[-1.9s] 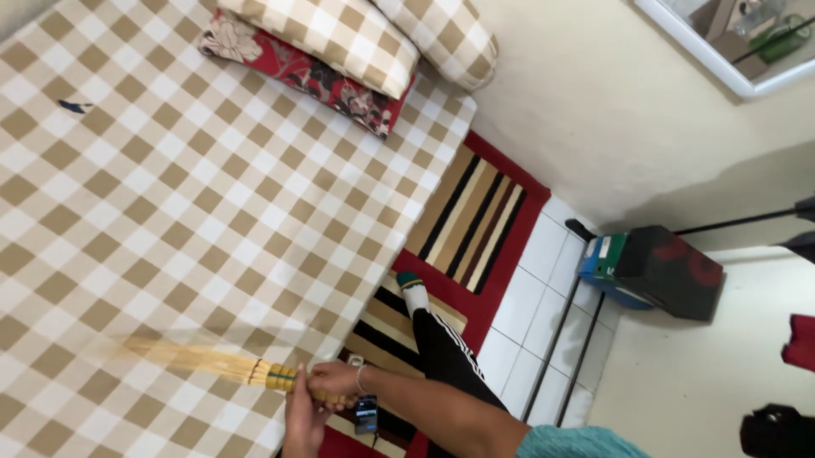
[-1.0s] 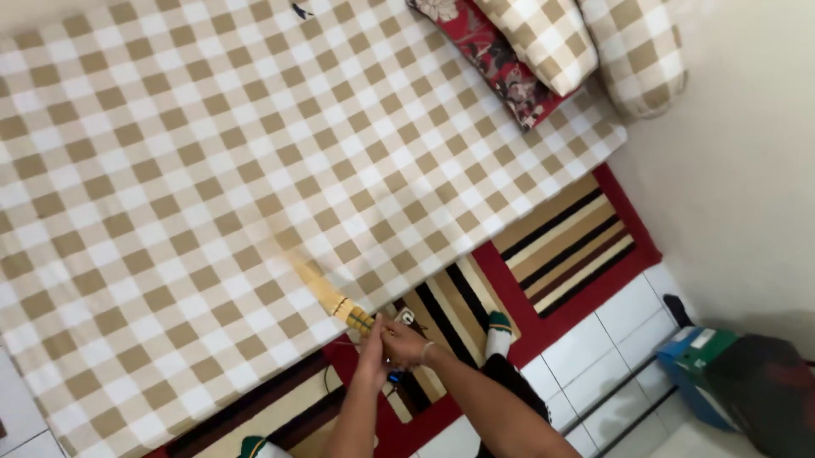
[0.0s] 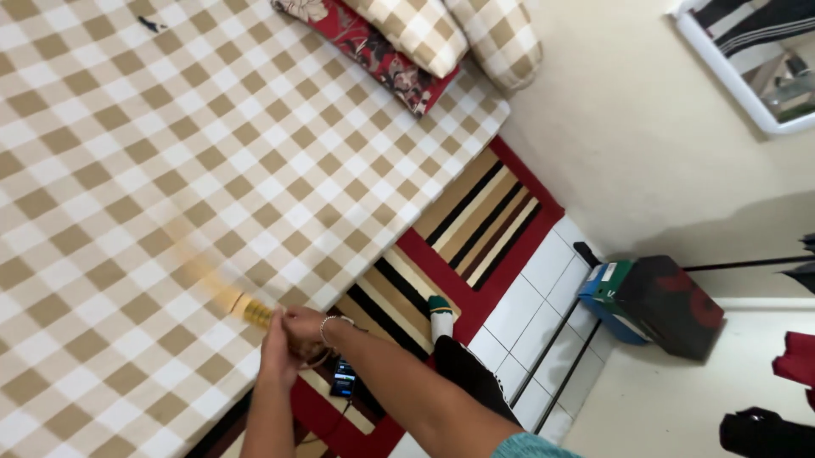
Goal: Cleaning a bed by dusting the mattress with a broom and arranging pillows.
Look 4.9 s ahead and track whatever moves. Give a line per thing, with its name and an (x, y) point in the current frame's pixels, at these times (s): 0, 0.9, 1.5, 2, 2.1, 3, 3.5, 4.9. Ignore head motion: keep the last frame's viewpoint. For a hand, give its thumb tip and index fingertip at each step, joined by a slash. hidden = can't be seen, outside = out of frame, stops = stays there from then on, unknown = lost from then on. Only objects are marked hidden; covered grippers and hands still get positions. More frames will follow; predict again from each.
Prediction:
straw stick hand broom: (227, 295) (240, 266) (250, 255) (277, 299) (240, 347) (211, 323) (214, 321) (233, 238)
left hand: (277, 311)/(294, 317) (265, 313)/(281, 313) (298, 322)/(310, 315) (309, 327)/(316, 338) (313, 334)/(313, 349) (253, 354)/(280, 356) (272, 329)/(282, 335) (265, 322)/(281, 327)
right hand: (278, 317)/(285, 317) (269, 311)/(270, 323) (308, 315)/(312, 315) (328, 331)/(332, 336) (320, 342)/(328, 345) (284, 359)/(290, 364) (277, 333)/(283, 331) (280, 287)/(291, 286)

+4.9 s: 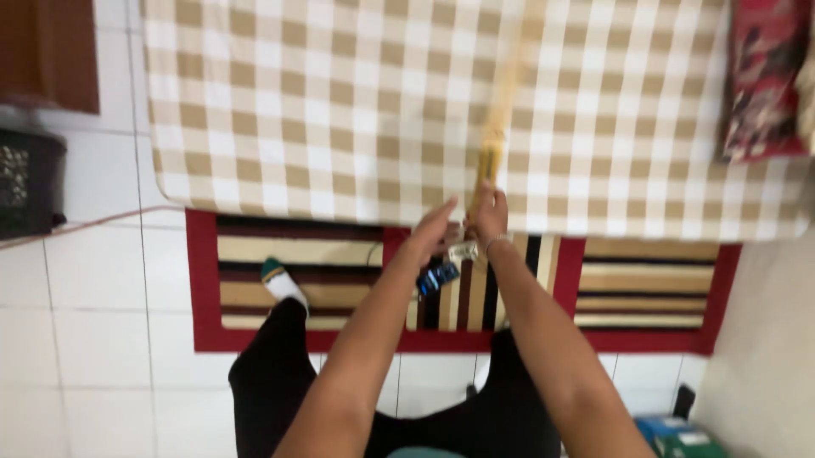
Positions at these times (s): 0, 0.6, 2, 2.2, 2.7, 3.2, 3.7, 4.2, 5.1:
straw stick hand broom: (500, 108) (395, 95) (465, 46) (405, 43) (475, 8) (486, 11) (249, 178) (351, 131) (301, 124)
left hand: (454, 196)/(445, 207) (470, 156)/(459, 175) (464, 111)/(460, 132) (471, 122)/(458, 138) (461, 110)/(456, 127) (408, 139)/(422, 155) (314, 189)/(341, 197) (394, 167)/(397, 180) (349, 174)/(360, 188)
right hand: (485, 182)/(485, 188) (463, 164)/(459, 169) (457, 101)/(461, 117) (449, 116)/(447, 121) (463, 85)/(465, 101) (474, 120)/(484, 117) (326, 230)/(332, 214) (379, 197)/(378, 186) (377, 196)/(376, 186)

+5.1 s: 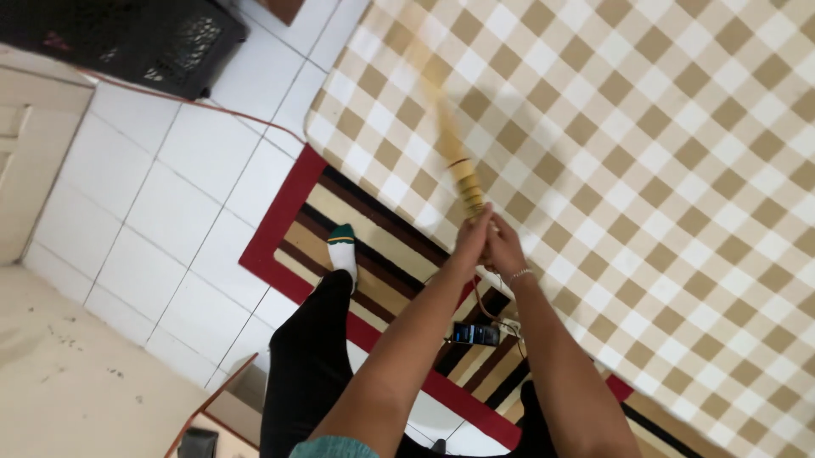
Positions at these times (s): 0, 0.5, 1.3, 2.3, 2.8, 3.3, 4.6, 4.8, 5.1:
straw stick hand broom: (450, 137) (512, 138) (463, 174) (624, 207) (586, 203) (628, 188) (550, 176) (647, 171) (549, 168)
left hand: (479, 193)/(472, 209) (486, 198)/(476, 215) (488, 219)/(479, 240) (555, 254)/(539, 257) (581, 260)/(560, 261) (590, 256)/(570, 260) (600, 248)/(576, 254) (591, 241)/(571, 251) (591, 244)/(573, 250)
right hand: (489, 221)/(487, 212) (491, 207)/(502, 210) (480, 239)/(477, 238) (571, 259)/(562, 267) (578, 268)/(565, 271) (603, 266)/(587, 266) (588, 254)/(579, 257) (625, 252)/(611, 254) (580, 253)/(573, 258)

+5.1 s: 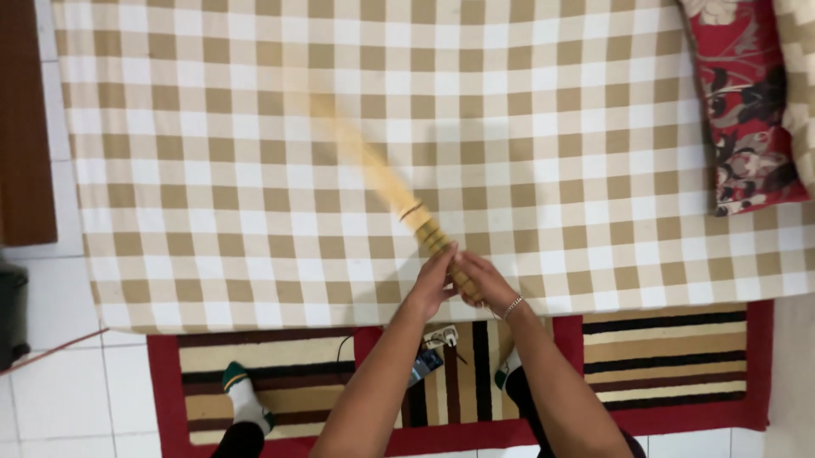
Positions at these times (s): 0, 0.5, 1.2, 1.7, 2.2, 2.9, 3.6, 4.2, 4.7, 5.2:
straw stick hand broom: (388, 184) (481, 147) (470, 147) (360, 201) (398, 139) (339, 180) (392, 136) (374, 151) (387, 151) (358, 153)
left hand: (456, 240)/(454, 247) (455, 235)/(447, 243) (453, 231)/(446, 240) (441, 231)/(423, 243) (432, 226)/(426, 236) (419, 212)/(418, 220) (421, 199)/(414, 210) (413, 241)/(398, 234) (401, 266)/(389, 249) (375, 291)/(355, 261)
right hand: (454, 251)/(455, 255) (486, 222)/(483, 229) (473, 221)/(470, 226) (439, 249)/(437, 256) (451, 216)/(443, 226) (420, 211)/(422, 226) (422, 205)/(424, 208) (420, 232)/(421, 229) (422, 235)/(415, 236) (403, 256)/(412, 223)

